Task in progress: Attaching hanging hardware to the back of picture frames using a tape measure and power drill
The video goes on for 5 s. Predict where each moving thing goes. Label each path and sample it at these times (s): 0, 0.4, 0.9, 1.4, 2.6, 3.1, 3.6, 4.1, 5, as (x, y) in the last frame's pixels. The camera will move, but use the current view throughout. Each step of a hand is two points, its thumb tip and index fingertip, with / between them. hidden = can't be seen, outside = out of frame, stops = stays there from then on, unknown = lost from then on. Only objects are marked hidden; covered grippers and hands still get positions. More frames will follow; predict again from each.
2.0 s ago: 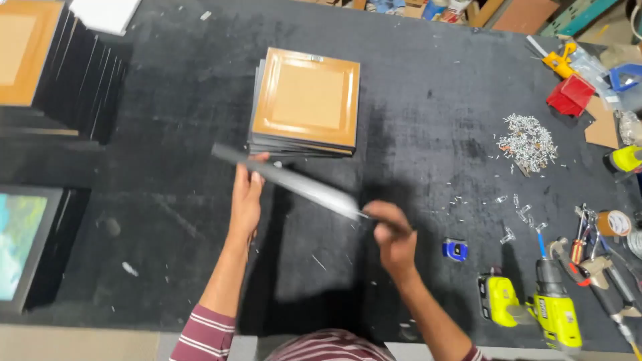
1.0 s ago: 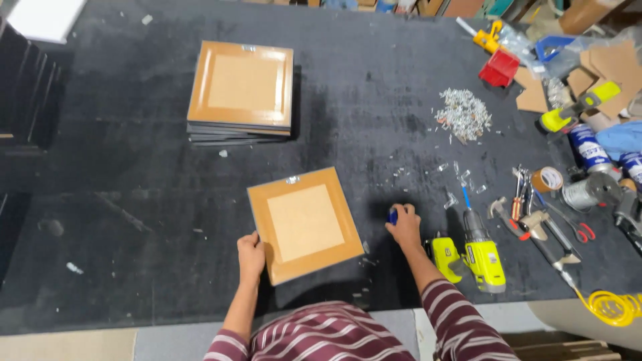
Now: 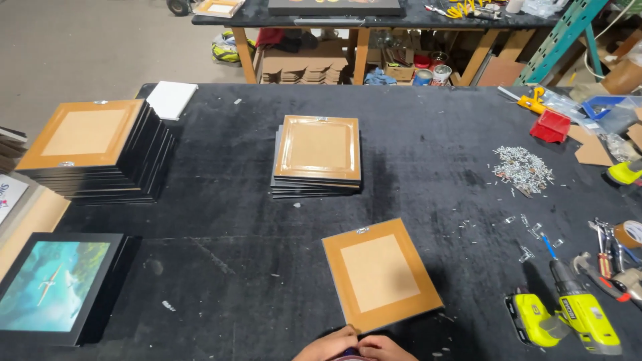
blue tape measure: (350, 354) (345, 353) (330, 353) (332, 354) (333, 349) outside outside (477, 297) (474, 273)
left hand: (360, 339)/(354, 347) (353, 343)/(348, 345) (345, 342)/(346, 345) (351, 340)/(353, 350) (352, 339)/(353, 348) (363, 355)/outside (435, 347)/outside (481, 275)/(477, 287) (478, 272)/(476, 252)
right hand: (357, 349)/(353, 350) (354, 352)/(353, 353) (396, 317)/(397, 317) (398, 317)/(397, 317) (395, 320)/(397, 324) (413, 343)/(407, 351) (495, 322)/(489, 325) outside (521, 217)/(524, 216)

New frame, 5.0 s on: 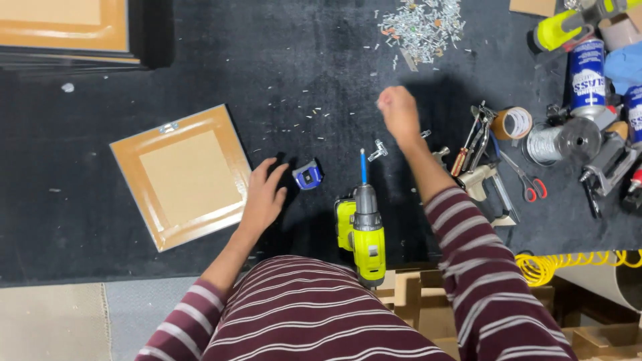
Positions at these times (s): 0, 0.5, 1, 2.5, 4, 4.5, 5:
square black picture frame with brown paper backing: (184, 178) (182, 179) (174, 190) (179, 178) (174, 175) stops
lime green cordless drill with blue bit: (364, 236) (364, 236) (364, 236) (364, 236) (361, 233) (339, 274) (284, 277)
small metal hanger bracket: (380, 103) (267, 207) (222, 221) (220, 215) stops
small silver screw: hidden hidden hidden hidden hidden (254, 181) (148, 241)
left hand: (283, 189)/(286, 164) (194, 246)/(194, 234) (163, 259)/(145, 232) (156, 250)/(138, 224) (310, 146)/(314, 143) (253, 181)/(256, 175) (147, 241)/(151, 238)
right hand: (380, 103)/(383, 102) (251, 220)/(249, 211) (199, 236)/(194, 230) (256, 225)/(266, 200) (344, 231)/(346, 224) (318, 279)/(332, 265) (274, 296)/(276, 276)

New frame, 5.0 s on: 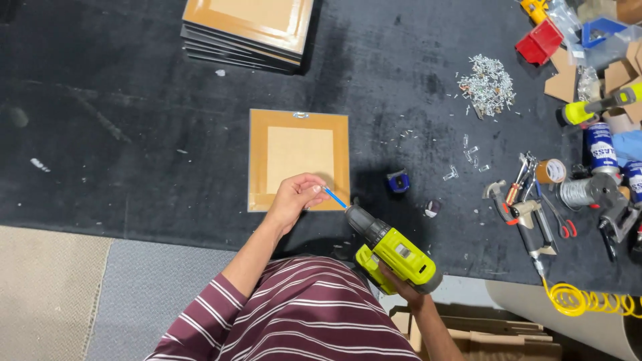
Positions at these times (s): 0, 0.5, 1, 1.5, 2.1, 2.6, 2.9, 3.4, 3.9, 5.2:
lime green cordless drill with blue bit: (393, 255) (373, 251) (358, 233) (333, 214) (329, 212) (325, 211) (322, 213) (322, 209) (322, 208) (318, 212)
small silver screw: (323, 188) (294, 200) (295, 197) hidden hidden hidden hidden hidden hidden hidden
left hand: (322, 187)/(326, 185) (293, 201)/(297, 194) (296, 199)/(299, 194) (292, 213)/(313, 206) (293, 214)/(313, 206) (301, 206)/(305, 186) stops
right hand: (383, 271)/(386, 253) (373, 266)/(375, 251) (359, 253)/(364, 245) (332, 229)/(353, 214) (330, 228)/(353, 215) (324, 223)/(345, 211) (323, 226)/(344, 215) stops

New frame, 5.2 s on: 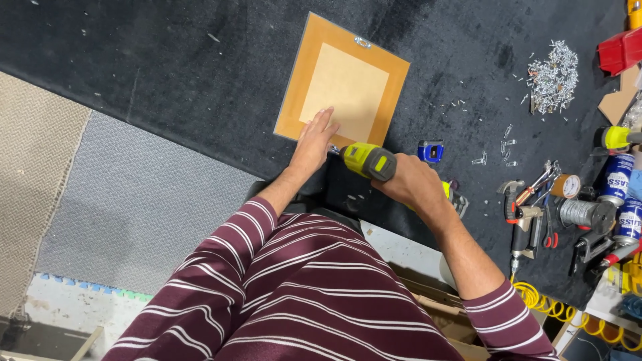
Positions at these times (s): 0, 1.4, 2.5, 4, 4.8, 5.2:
lime green cordless drill with blue bit: (371, 163) (378, 161) (387, 160) (461, 223) (450, 224) (435, 222)
small silver screw: hidden hidden hidden (462, 102) (428, 123) (397, 125)
left hand: (329, 144)/(339, 125) (329, 155)/(326, 144) (326, 151)/(326, 144) (453, 104)/(453, 103) (426, 123)/(431, 115) (397, 125)/(402, 120)
right hand: (366, 176)/(385, 172) (379, 178)/(391, 166) (382, 181)/(400, 171) (445, 213)/(456, 207) (432, 210)/(439, 202) (414, 214)/(421, 203)

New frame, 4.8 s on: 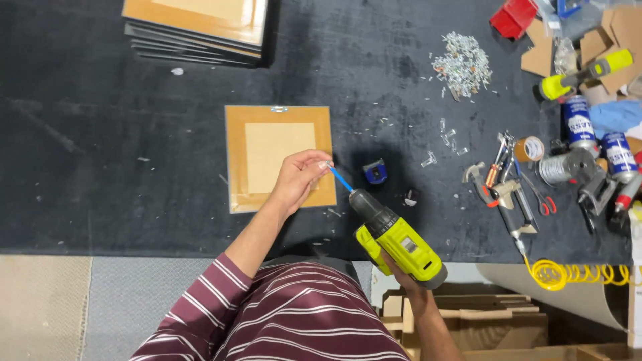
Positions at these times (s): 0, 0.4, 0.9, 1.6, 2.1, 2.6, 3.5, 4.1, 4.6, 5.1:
square black picture frame with brown paper backing: (280, 158) (280, 158) (280, 158) (280, 158) (280, 158) (280, 158) (280, 158) (276, 150) (266, 153) (264, 155)
lime green cordless drill with blue bit: (397, 244) (382, 247) (373, 245) (349, 223) (291, 213) (288, 209) (285, 209) stops
small silver screw: (329, 164) (291, 182) (273, 195) (260, 203) hidden hidden hidden hidden hidden hidden
left hand: (327, 166)/(329, 157) (291, 182)/(294, 175) (273, 198)/(278, 189) (261, 205)/(262, 198) (272, 206)/(283, 201) (276, 207)/(285, 201) (278, 205)/(286, 195) (267, 203)/(283, 197) (245, 201)/(259, 186) (245, 205)/(256, 187)
right hand: (376, 236)/(378, 226) (361, 246)/(363, 234) (355, 260)/(356, 246) (341, 248)/(346, 253) (295, 232)/(304, 214) (290, 232)/(299, 210) (284, 228)/(296, 211) stops

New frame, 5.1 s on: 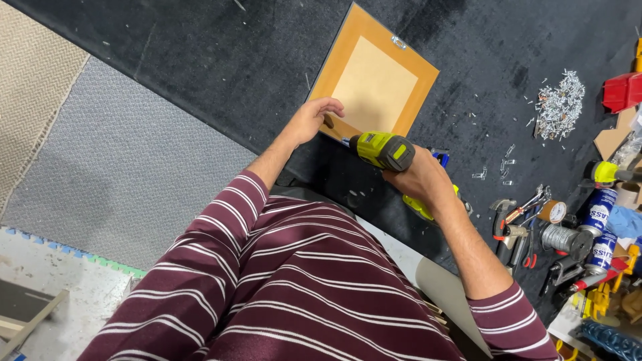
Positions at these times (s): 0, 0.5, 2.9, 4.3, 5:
square black picture frame with brown paper backing: (374, 81) (373, 83) (416, 237) hidden hidden
small metal hanger bracket: (345, 141) (345, 141) hidden outside outside
left hand: (319, 119)/(343, 109) (319, 117)/(343, 109) (346, 117)/(342, 108) outside outside
right hand: (378, 171)/(389, 156) (373, 168)/(386, 155) (416, 202)/(413, 191) outside outside

